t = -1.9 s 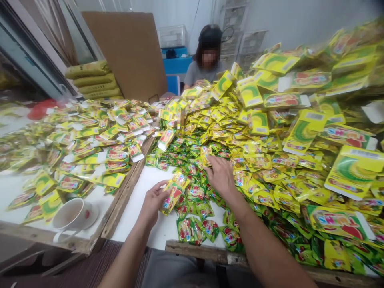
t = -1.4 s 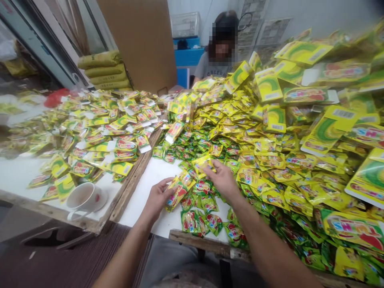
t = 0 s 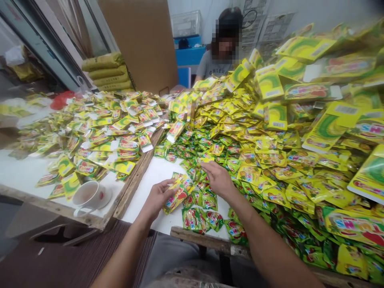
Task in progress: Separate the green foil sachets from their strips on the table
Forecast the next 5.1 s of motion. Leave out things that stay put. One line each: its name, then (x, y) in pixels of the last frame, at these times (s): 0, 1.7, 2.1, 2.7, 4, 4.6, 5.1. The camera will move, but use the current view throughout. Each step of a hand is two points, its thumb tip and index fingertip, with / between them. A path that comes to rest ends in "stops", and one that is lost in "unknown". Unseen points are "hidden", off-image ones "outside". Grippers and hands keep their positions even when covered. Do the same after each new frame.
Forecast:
yellow printed carton: (175, 131) (175, 131) (175, 131) (175, 131) (175, 131) (182, 149) (186, 167)
yellow foil sachet: hidden hidden (206, 164) (204, 167) (204, 169) (213, 162) (201, 172)
left hand: (178, 189)/(177, 181) (184, 184)/(185, 178) (190, 190)/(190, 182) (186, 163)/(179, 170) (196, 175)/(194, 161) (175, 155)/(177, 145) (187, 167)/(185, 160)
right hand: (205, 170)/(197, 166) (193, 178)/(191, 168) unknown

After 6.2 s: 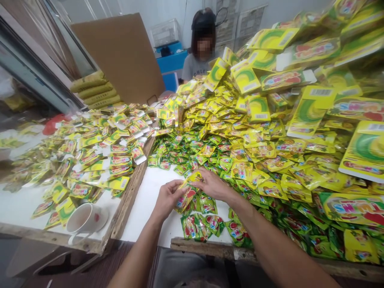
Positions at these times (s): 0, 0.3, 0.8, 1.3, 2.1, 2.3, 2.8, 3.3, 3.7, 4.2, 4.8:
yellow printed carton: hidden hidden (162, 132) (162, 132) (162, 132) (162, 132) (162, 132) (162, 132) (162, 132) (165, 130) (170, 155)
yellow foil sachet: hidden hidden hidden hidden hidden hidden (189, 173) (191, 173) (188, 178) (198, 169) (194, 171)
left hand: (188, 188)/(188, 184) (186, 187)/(186, 183) (185, 186)/(185, 185) (185, 186)/(185, 185) (118, 139)/(99, 133) (155, 156)/(155, 155) (182, 177)/(182, 174) (185, 181)/(179, 178) (187, 180)/(182, 174) (162, 127)/(163, 135) (171, 156)/(168, 148)
right hand: (192, 181)/(192, 179) (192, 178)/(197, 182) (189, 179)/(194, 178) (191, 183)/(192, 183) (198, 163)/(200, 146) (203, 159)/(198, 156) (184, 177)/(185, 174) (191, 171)/(191, 172) (187, 176)/(188, 179) (192, 168)/(197, 177) (189, 171)/(193, 178)

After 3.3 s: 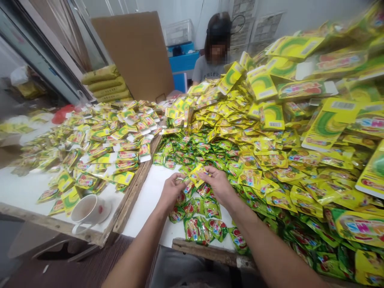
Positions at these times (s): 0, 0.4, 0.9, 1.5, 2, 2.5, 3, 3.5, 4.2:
yellow printed carton: (171, 130) (171, 130) (173, 129) (176, 155) (190, 179) (187, 186) (186, 186) (182, 192) (182, 190)
yellow foil sachet: (197, 175) (194, 179) (204, 171) (201, 173) (210, 168) (200, 172) (197, 175) hidden hidden
left hand: (191, 182)/(184, 178) (193, 181)/(187, 175) (170, 126)/(170, 135) (178, 156)/(175, 148) (187, 179)/(184, 174) (189, 180)/(185, 174) (186, 179)/(184, 173) (184, 182)/(182, 176) (182, 182)/(180, 176)
right hand: (198, 173)/(197, 174) (193, 177)/(194, 180) (198, 170)/(202, 180) (196, 173)/(199, 180) (204, 167)/(209, 173) (203, 168)/(205, 175) (197, 172)/(197, 177) (193, 179)/(194, 182) (193, 177)/(192, 180)

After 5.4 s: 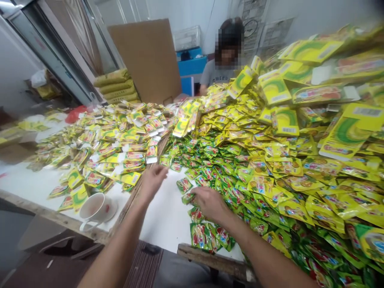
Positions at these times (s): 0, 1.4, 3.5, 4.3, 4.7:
yellow foil sachet: hidden hidden (227, 170) (213, 179) (215, 180)
green foil sachet: (188, 198) (199, 192) hidden hidden hidden
left hand: (172, 167)/(169, 169) (198, 186)/(195, 188) (231, 175)/(231, 172) (214, 175)/(208, 175) (182, 126)/(176, 124)
right hand: (197, 197)/(189, 198) (202, 181)/(204, 186) (260, 165)/(268, 174) (213, 176)/(213, 174) (213, 177)/(215, 176)

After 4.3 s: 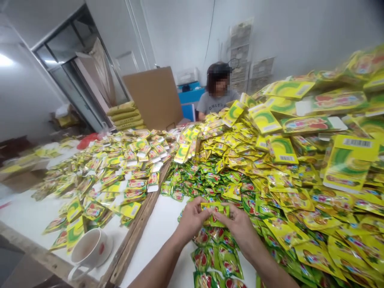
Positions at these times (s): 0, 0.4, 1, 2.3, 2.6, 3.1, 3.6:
yellow printed carton: (182, 152) (183, 151) (192, 211) (207, 233) (204, 232) (200, 233) (132, 172)
yellow foil sachet: (215, 212) (218, 212) (202, 212) hidden hidden hidden hidden
left hand: (215, 207)/(210, 207) (183, 152)/(177, 150) (186, 201)/(184, 199) (208, 234)/(206, 223) (204, 225)/(203, 218) (206, 232)/(204, 224) (160, 180)/(155, 178)
right hand: (214, 208)/(216, 206) (215, 210)/(218, 207) (209, 227)/(199, 221) (213, 211)/(216, 208) (210, 212)/(212, 208) (204, 224)/(201, 227) (235, 199)/(224, 190)

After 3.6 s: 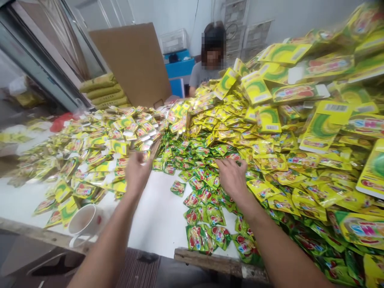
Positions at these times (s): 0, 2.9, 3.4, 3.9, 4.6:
yellow printed carton: hidden (190, 125) (190, 125) (184, 150) (184, 172)
yellow printed carton: hidden (185, 129) (181, 137) (176, 149) (171, 175)
left hand: (151, 155)/(145, 154) (111, 134)/(109, 125) (189, 122)/(184, 112) (176, 156)/(175, 155) (180, 176)/(180, 174)

